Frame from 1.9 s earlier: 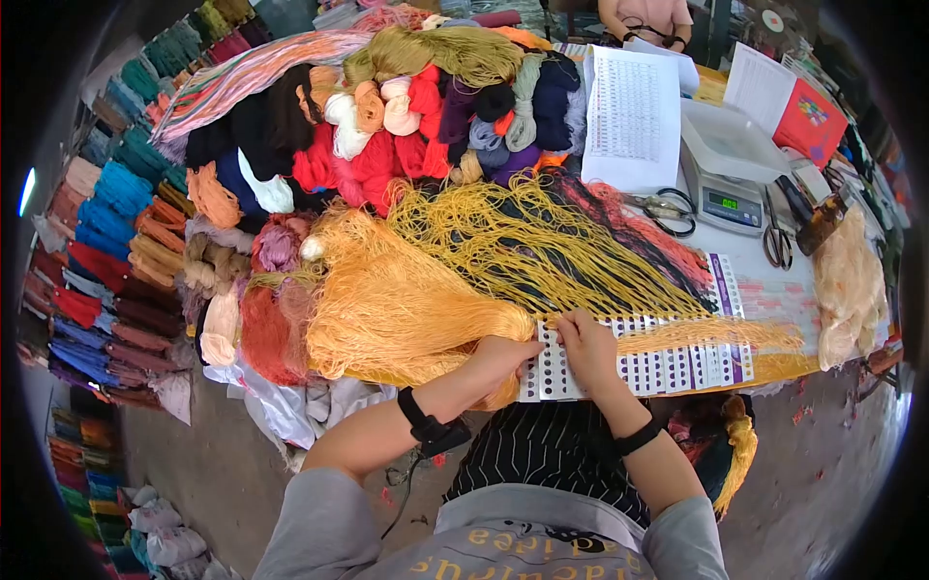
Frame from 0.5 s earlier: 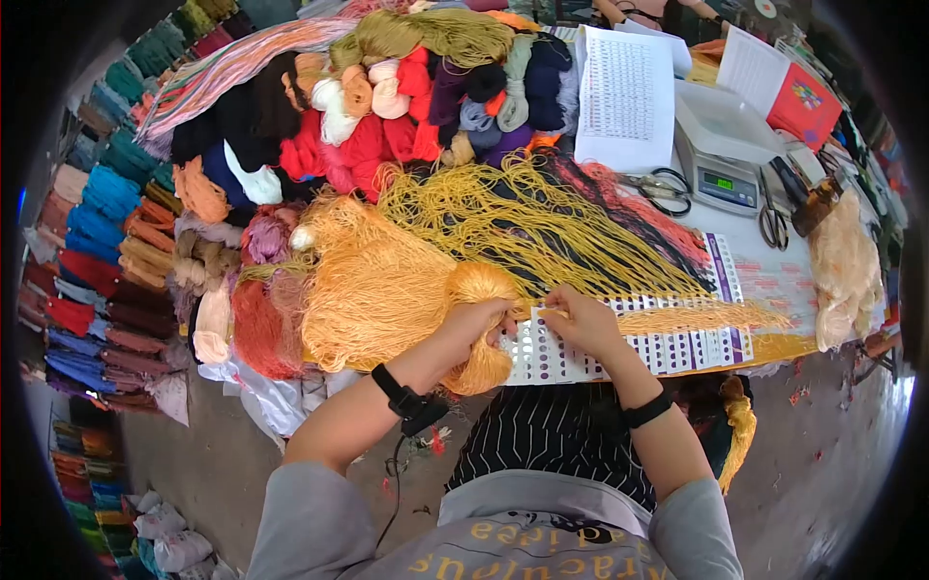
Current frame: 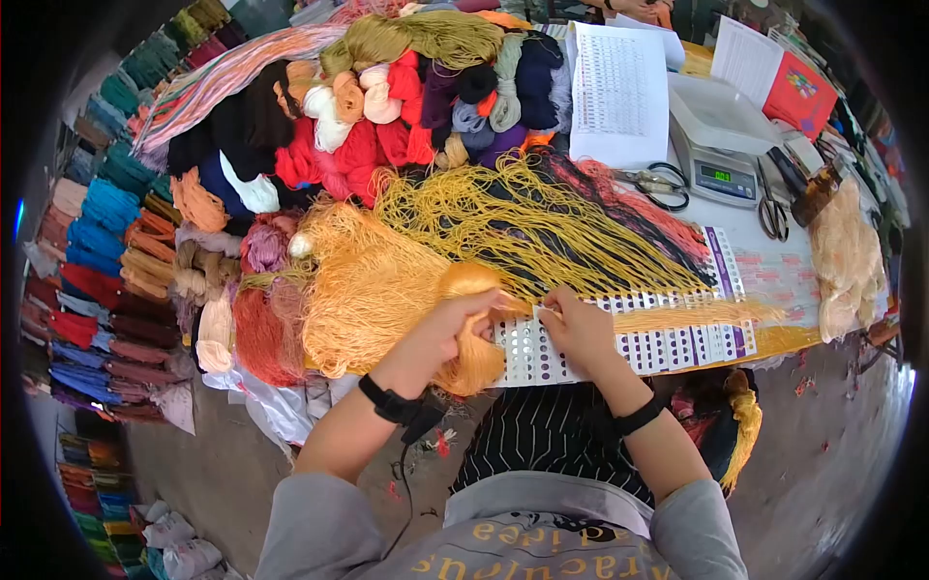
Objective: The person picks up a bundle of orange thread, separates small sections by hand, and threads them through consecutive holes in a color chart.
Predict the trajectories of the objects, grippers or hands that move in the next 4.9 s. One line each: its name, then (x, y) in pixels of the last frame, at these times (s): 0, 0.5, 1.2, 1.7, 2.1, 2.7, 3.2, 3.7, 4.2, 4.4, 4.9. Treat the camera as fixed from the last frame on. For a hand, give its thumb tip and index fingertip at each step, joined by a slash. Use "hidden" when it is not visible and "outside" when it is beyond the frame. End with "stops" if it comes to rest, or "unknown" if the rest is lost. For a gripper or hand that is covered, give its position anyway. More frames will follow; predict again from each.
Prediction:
large bundle of orange thread: (443, 303) (457, 301) (413, 308) (354, 262) (445, 295) (454, 294) (454, 285) (451, 289) (444, 292) (442, 296) (450, 298)
thin section of orange thread: (671, 315) (658, 317) (465, 282) (429, 258) hidden hidden hidden hidden hidden hidden hidden
left hand: (498, 293)/(503, 303) (524, 320)/(534, 326) (389, 257)/(393, 246) (331, 192)/(336, 200) (490, 277)/(517, 276) (524, 271)/(551, 271) (514, 263)/(538, 261) (515, 265)/(542, 266) (519, 272)/(545, 282) (509, 272)/(547, 295) (534, 278)/(558, 276)
right hand: (544, 314)/(552, 303) (558, 309)/(560, 297) (539, 327)/(552, 299) (539, 328)/(551, 300) (557, 309)/(560, 293) (574, 309)/(564, 321) (589, 305)/(573, 329) (593, 308)/(575, 334) (559, 360)/(546, 382) (627, 290)/(605, 302) (572, 314)/(556, 321)

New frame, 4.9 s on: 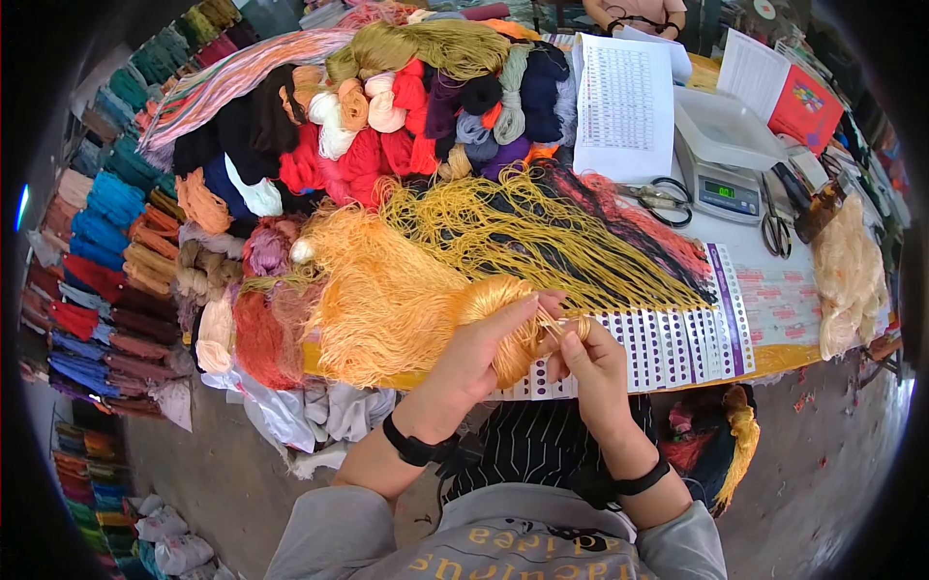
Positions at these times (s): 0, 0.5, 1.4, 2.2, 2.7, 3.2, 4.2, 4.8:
left hand: (531, 296)/(556, 294) (511, 286)/(537, 286) (511, 286)/(540, 289) (526, 301)/(555, 306) (507, 289)/(532, 289) (508, 288)/(537, 289) (529, 306)/(554, 315) (369, 262)/(369, 276)
right hand: (568, 333)/(552, 339) (589, 326)/(568, 355) (561, 351)/(549, 378) (564, 340)/(556, 328) (584, 335)/(571, 350) (584, 338)/(568, 353) (564, 335)/(554, 341) (775, 293)/(761, 282)

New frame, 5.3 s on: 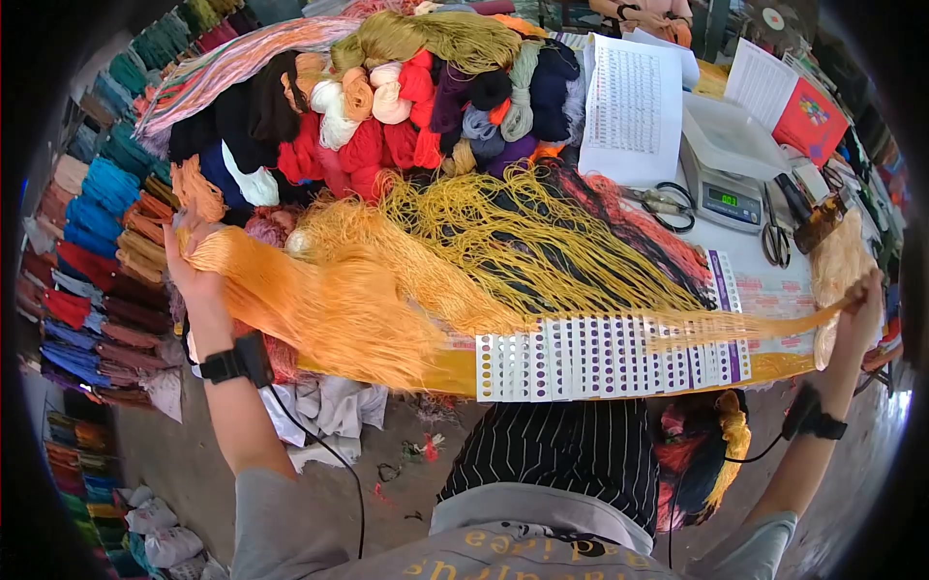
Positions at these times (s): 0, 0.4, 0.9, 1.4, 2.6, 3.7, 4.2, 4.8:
large bundle of orange thread: (312, 297) (419, 319) (440, 323) (438, 323) (454, 312) (459, 299) (363, 267) (470, 308)
thin section of orange thread: (733, 326) (686, 332) (686, 332) (685, 333) (682, 340) (649, 340) (454, 275) hidden
left hand: (177, 221)/(192, 207) (497, 305)/(514, 304) (556, 344)/(558, 349) (550, 333)/(552, 346) (533, 316)/(535, 331) (521, 308)/(505, 312) (326, 185)/(343, 191) (551, 306)/(571, 312)
right hand: (876, 274)/(868, 275) (593, 324)/(597, 311) (577, 325)/(576, 325) (571, 331)/(573, 327) (562, 332)/(569, 322) (560, 336)/(572, 316) (550, 345)/(567, 319) (562, 340)/(565, 327)

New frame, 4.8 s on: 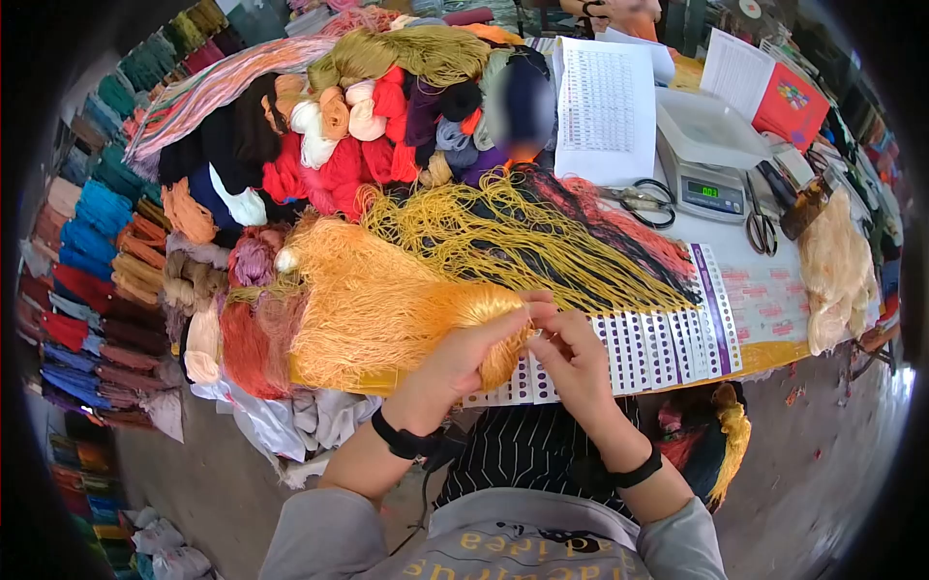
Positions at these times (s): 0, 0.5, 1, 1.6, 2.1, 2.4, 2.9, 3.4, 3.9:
left hand: (522, 308)/(543, 314) (502, 295)/(529, 296) (498, 294)/(521, 297) (495, 298)/(520, 301) (503, 296)/(529, 289) (501, 296)/(527, 290) (503, 309)/(534, 327) (526, 319)/(557, 326) (495, 296)/(526, 296)
right hand: (536, 342)/(539, 329) (559, 336)/(549, 348) (569, 334)/(558, 354) (571, 336)/(559, 356) (576, 338)/(560, 356) (565, 346)/(554, 366) (584, 352)/(559, 375) (536, 348)/(534, 335) (574, 338)/(559, 353)

